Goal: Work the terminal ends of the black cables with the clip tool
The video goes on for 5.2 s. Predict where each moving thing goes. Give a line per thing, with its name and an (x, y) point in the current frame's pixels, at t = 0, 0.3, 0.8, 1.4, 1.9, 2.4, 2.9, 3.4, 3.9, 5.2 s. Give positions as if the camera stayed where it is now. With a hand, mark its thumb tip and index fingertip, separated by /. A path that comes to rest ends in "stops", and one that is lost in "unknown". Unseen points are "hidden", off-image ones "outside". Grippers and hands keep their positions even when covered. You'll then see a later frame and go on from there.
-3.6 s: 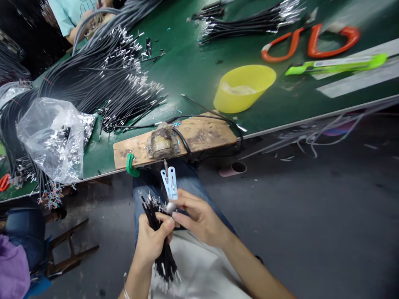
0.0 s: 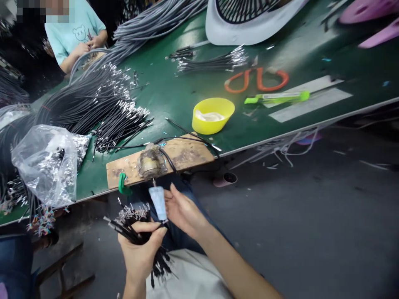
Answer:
bundle of short black cables: (145, 239) (151, 251) (154, 253) (157, 258) (158, 258) (148, 253) (151, 244) (152, 258) (155, 260) (152, 255)
left hand: (163, 230)/(158, 228) (163, 233)/(164, 226) (165, 234)/(168, 235) (159, 228)/(165, 241) (166, 234)/(169, 251) (163, 240)/(157, 238) (159, 225)/(157, 225) (163, 238)/(159, 237) (169, 244)/(165, 242) (167, 241)/(165, 238)
right hand: (169, 184)/(157, 199) (169, 218)/(170, 222) (161, 221)/(164, 230) (165, 220)/(161, 227) (169, 225)/(169, 236) (161, 201)/(166, 209) (156, 187)/(155, 201) (174, 204)/(173, 208) (168, 228)/(163, 233) (175, 215)/(174, 216)

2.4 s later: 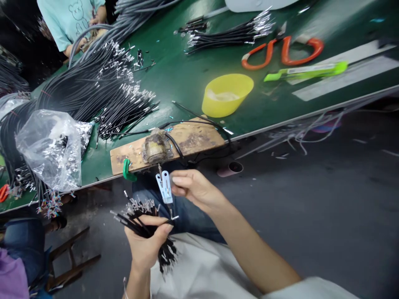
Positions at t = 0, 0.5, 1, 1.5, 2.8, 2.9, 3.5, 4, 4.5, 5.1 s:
bundle of short black cables: (153, 233) (156, 226) (157, 237) (160, 239) (157, 235) (158, 236) (166, 246) (163, 243) (165, 247) (167, 245)
left hand: (168, 222)/(161, 221) (164, 208)/(162, 208) (168, 220)/(164, 219) (175, 225)/(170, 224) (172, 223)/(170, 220) (173, 222)/(174, 217) (181, 230)/(176, 242) (173, 225)/(168, 223) (169, 220)/(175, 231) (176, 221)/(175, 234)
right hand: (167, 184)/(172, 193) (163, 170)/(161, 185) (180, 188)/(179, 193) (174, 210)/(169, 215) (181, 198)/(180, 200) (175, 206)/(176, 211) (160, 215)/(163, 222) (164, 215)/(171, 224) (172, 207)/(168, 215) (173, 210)/(173, 220)

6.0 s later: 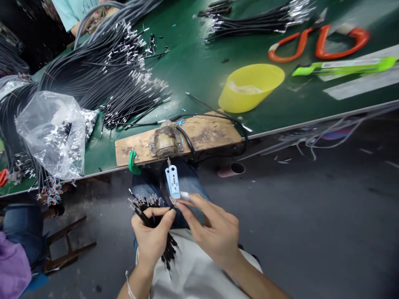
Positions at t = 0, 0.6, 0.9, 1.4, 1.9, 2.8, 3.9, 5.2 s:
bundle of short black cables: (158, 229) (154, 227) (152, 222) (153, 221) (158, 229) (163, 240) (155, 215) (163, 236)
left hand: (171, 210)/(172, 211) (169, 211)/(170, 213) (168, 214)/(167, 210) (168, 213)/(168, 210) (171, 211)/(172, 213) (166, 211)/(174, 223) (170, 206)/(160, 203) (168, 210)/(172, 225)
right hand: (180, 203)/(175, 200) (174, 200)/(175, 189) (179, 200)/(174, 192) (178, 200)/(174, 193) (177, 203)/(174, 194) (175, 207)/(175, 206) (174, 165)/(163, 178) (173, 202)/(174, 219)

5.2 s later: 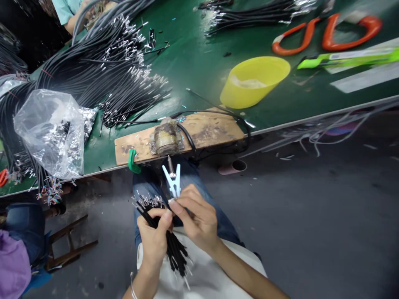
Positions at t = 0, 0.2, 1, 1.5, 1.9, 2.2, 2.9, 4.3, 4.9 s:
bundle of short black cables: (165, 235) (165, 235) (161, 227) (155, 217) (156, 215) (156, 216) (162, 231) (164, 238) (159, 224)
left hand: (170, 208)/(173, 224) (166, 206)/(173, 223) (180, 217)/(178, 219) (174, 209)/(164, 210) (173, 207)/(164, 208) (172, 202)/(163, 204) (176, 212)/(185, 216) (176, 216)/(179, 228) (177, 214)/(174, 213)
right hand: (174, 201)/(175, 218) (175, 199)/(167, 210) (183, 207)/(184, 215) (178, 163)/(164, 173) (182, 160)/(167, 177) (183, 159)/(163, 177) (169, 208)/(168, 210) (173, 205)/(174, 211) (181, 201)/(184, 210)

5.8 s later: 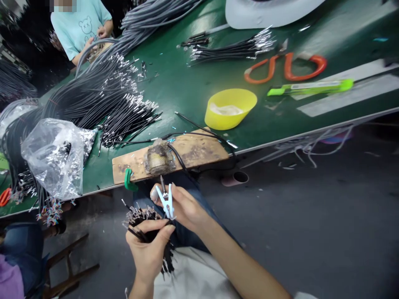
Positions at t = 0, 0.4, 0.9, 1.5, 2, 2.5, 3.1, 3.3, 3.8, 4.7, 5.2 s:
bundle of short black cables: (152, 234) (156, 245) (161, 257) (157, 250) (152, 251) (159, 260) (155, 251) (153, 250) (154, 238) (160, 255) (161, 258)
left hand: (172, 224)/(169, 223) (172, 236)/(170, 235) (176, 231)/(176, 233) (176, 238)/(172, 237) (164, 229)/(165, 233) (165, 230)/(172, 239) (167, 230)/(168, 233) (170, 236)/(166, 234) (168, 227)/(162, 224) (171, 236)/(172, 237) (168, 232)/(174, 246)
right hand: (169, 183)/(155, 196) (177, 215)/(170, 213) (176, 222)/(173, 234) (171, 212)/(172, 216) (173, 221)/(167, 213) (168, 220)/(171, 232) (167, 223)/(171, 232) (168, 203)/(167, 211) (164, 182)/(157, 198) (171, 219)/(177, 236) (174, 219)/(169, 224)

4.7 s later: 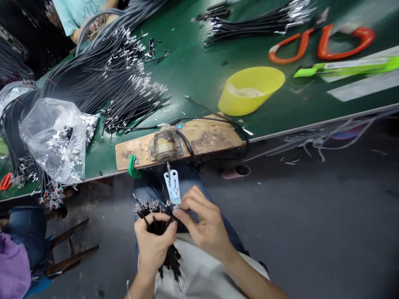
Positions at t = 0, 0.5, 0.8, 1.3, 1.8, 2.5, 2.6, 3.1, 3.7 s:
bundle of short black cables: (161, 238) (163, 241) (167, 243) (162, 237) (164, 239) (164, 239) (164, 239) (165, 238) (159, 227)
left hand: (173, 221)/(173, 222) (171, 217)/(176, 230) (179, 221)/(175, 228) (176, 219)/(168, 221) (172, 214)/(174, 224) (173, 216)/(174, 226) (173, 215)/(174, 227) (173, 212)/(175, 225) (177, 219)/(175, 220)
right hand: (175, 205)/(180, 220) (179, 205)/(172, 209) (178, 204)/(182, 214) (177, 202)/(176, 206) (184, 199)/(183, 206) (183, 203)/(181, 210) (185, 204)/(180, 205) (188, 212)/(176, 206) (181, 212)/(182, 220)

